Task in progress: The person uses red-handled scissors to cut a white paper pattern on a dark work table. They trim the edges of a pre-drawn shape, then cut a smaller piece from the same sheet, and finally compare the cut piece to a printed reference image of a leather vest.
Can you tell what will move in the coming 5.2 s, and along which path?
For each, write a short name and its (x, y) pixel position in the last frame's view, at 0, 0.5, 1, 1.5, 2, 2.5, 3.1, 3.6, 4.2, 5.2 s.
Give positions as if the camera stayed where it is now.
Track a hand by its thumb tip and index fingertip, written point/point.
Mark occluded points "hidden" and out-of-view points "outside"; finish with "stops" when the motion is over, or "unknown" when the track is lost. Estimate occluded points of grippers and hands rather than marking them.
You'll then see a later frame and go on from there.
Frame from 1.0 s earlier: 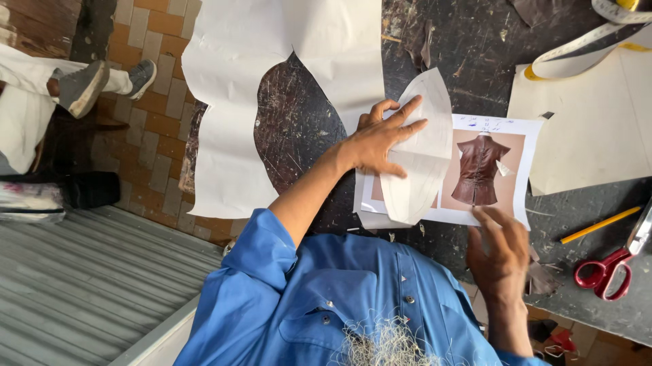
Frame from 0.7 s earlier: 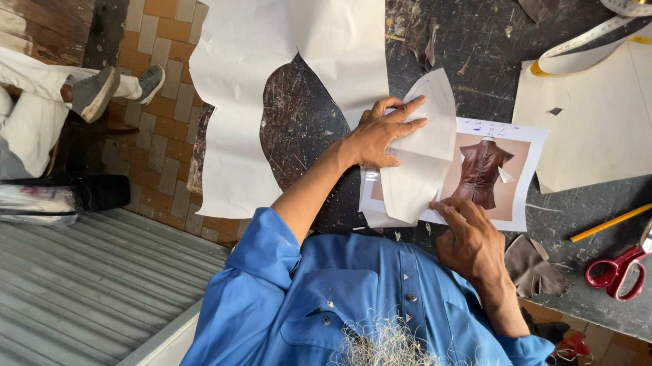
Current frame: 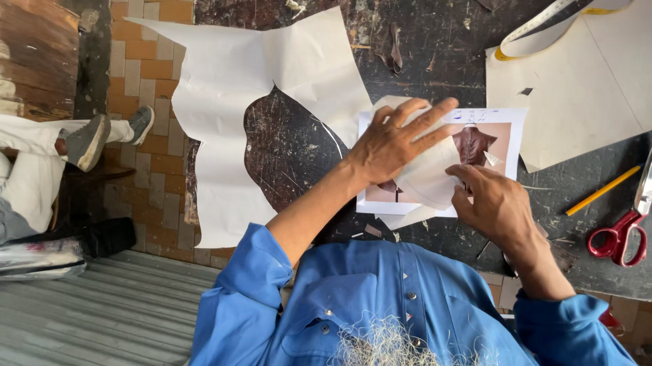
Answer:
small white leaf-shaped paper pattern piece: (423, 163) (412, 64) (365, 147) (398, 202) (381, 184) (365, 184) (431, 176) (455, 162) stops
left hand: (415, 147)/(451, 132) (409, 60)/(400, 28) (348, 140)/(340, 138) (396, 205)/(373, 180) (361, 207)/(361, 197) (348, 207)/(317, 170) (385, 155)/(387, 127) (405, 171)/(408, 166) (404, 210)/(408, 207) (404, 217)/(410, 217)
right hand: (459, 193)/(451, 173) (534, 142)/(543, 123) (456, 192)/(455, 175) (418, 212)/(417, 174) (408, 207)/(412, 193) (371, 230)/(369, 219) (439, 179)/(445, 172) (462, 167)/(468, 163) stops

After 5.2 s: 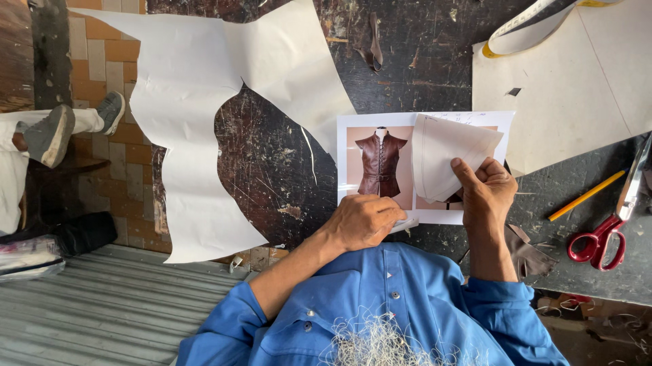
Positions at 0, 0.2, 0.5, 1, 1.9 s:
small white leaf-shaped paper pattern piece: (448, 155) (450, 153) (452, 152) (451, 154) (458, 181)
left hand: (394, 218)/(401, 218) (395, 218)/(401, 218) (397, 218)/(402, 218) (397, 219)/(403, 219) (447, 207)/(460, 181)
right hand: (457, 161)/(463, 158) (457, 160)/(463, 156) (459, 160)/(464, 156) (458, 162)/(464, 159) (467, 198)/(471, 188)

